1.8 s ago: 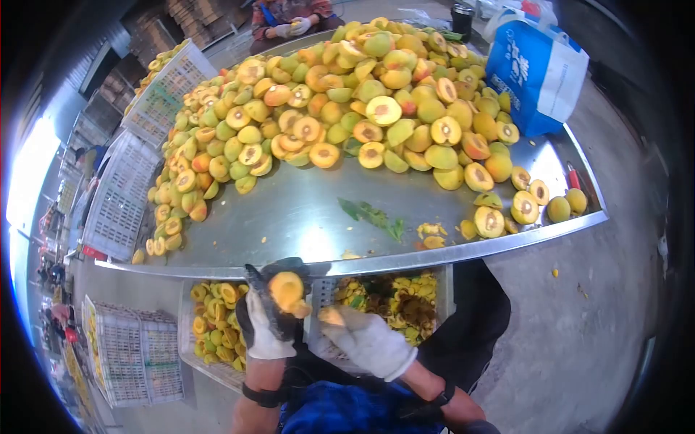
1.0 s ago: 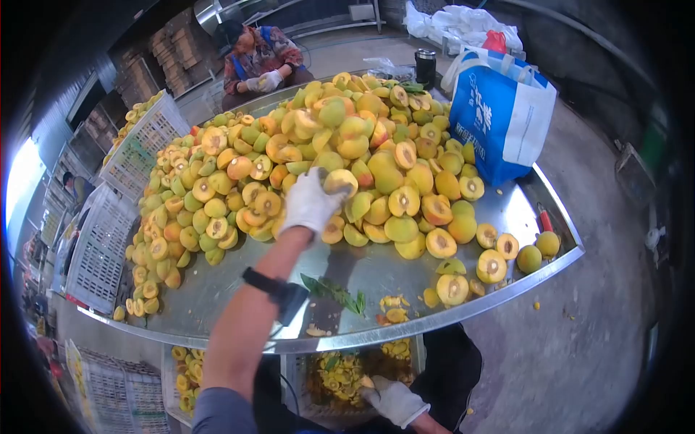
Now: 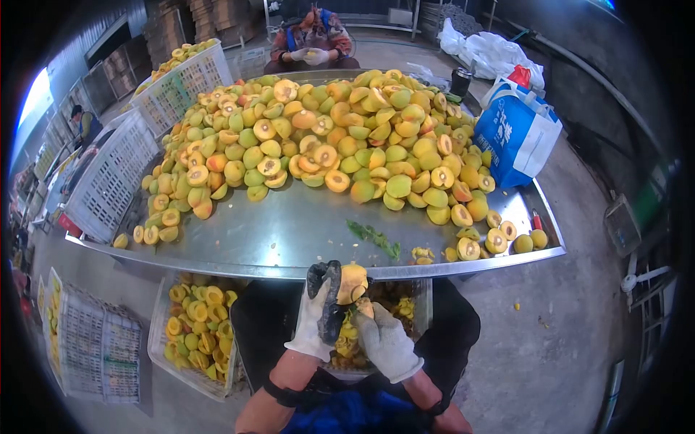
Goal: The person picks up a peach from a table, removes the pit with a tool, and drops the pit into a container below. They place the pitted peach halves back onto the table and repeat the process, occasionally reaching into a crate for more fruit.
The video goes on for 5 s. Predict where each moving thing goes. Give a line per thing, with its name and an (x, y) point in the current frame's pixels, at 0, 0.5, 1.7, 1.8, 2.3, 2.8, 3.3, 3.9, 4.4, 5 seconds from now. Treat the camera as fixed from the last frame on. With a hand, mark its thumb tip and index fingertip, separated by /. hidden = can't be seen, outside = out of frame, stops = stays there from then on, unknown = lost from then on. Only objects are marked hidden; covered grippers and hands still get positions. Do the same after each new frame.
small pitting tool: (364, 307) (364, 309) (361, 332) (372, 332) (365, 328) (362, 329) (359, 326) (338, 263) (351, 250) (362, 239)
large yellow peach half: (351, 283) (362, 291) (355, 302) (339, 301) hidden hidden hidden hidden hidden hidden
yellow peach half: hidden hidden hidden hidden hidden hidden (266, 239) (306, 250) (316, 252) (323, 252)
yellow-green peach half: hidden hidden hidden hidden hidden hidden (285, 247) (329, 253) (332, 253) (345, 257)
left hand: (333, 273)/(337, 262) (347, 285)/(353, 276) (335, 285)/(355, 283) (315, 285)/(333, 281) (218, 202)/(208, 190) (242, 189)/(236, 164) (268, 251)/(271, 222) (300, 251)/(309, 229) (317, 267)/(314, 231) (343, 282)/(320, 227)
right hand: (362, 319)/(364, 314) (358, 322)/(358, 323) (368, 333)/(364, 359) (378, 336)/(373, 359) (363, 333)/(358, 346) (356, 342)/(359, 340) (358, 330)/(350, 343) (329, 274)/(323, 279) (337, 259)/(337, 263) (355, 243)/(343, 249)

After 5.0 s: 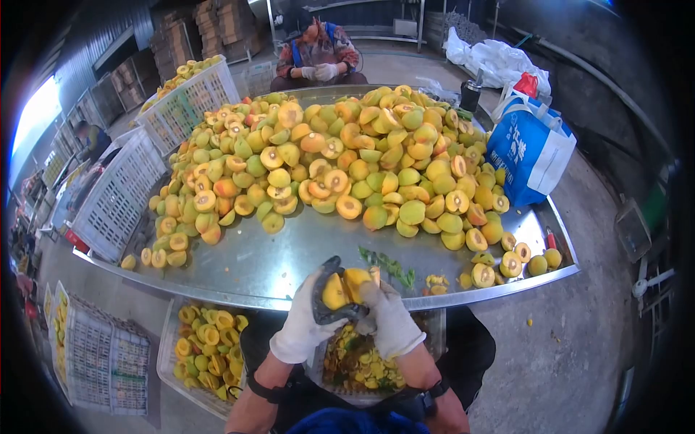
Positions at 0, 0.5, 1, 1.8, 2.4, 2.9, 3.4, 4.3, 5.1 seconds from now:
small pitting tool: (376, 276) (397, 289) (348, 338) (342, 352) (341, 351) (339, 354) (337, 365) (341, 367) (378, 355)
yellow peach half: (336, 292) (316, 302) (333, 325) (333, 336) (342, 335) (336, 338) (348, 341) (342, 350) hidden
yellow-green peach half: (357, 284) (349, 267) (305, 215) stops
left hand: (357, 321)/(332, 265) (297, 286)/(317, 271) (321, 321)/(332, 305) (337, 339)/(332, 321) (332, 321)/(342, 325) (324, 332)/(335, 326) (337, 331)/(347, 318) (331, 340)/(337, 331) (239, 337)/(227, 318)
right hand: (368, 281)/(356, 285) (387, 292)/(380, 301) (347, 349)/(343, 351) (339, 364)/(340, 355) (338, 362)/(335, 359) (337, 366)/(340, 363) (334, 359)/(327, 372) (330, 380)/(324, 383) (383, 360)/(374, 374)

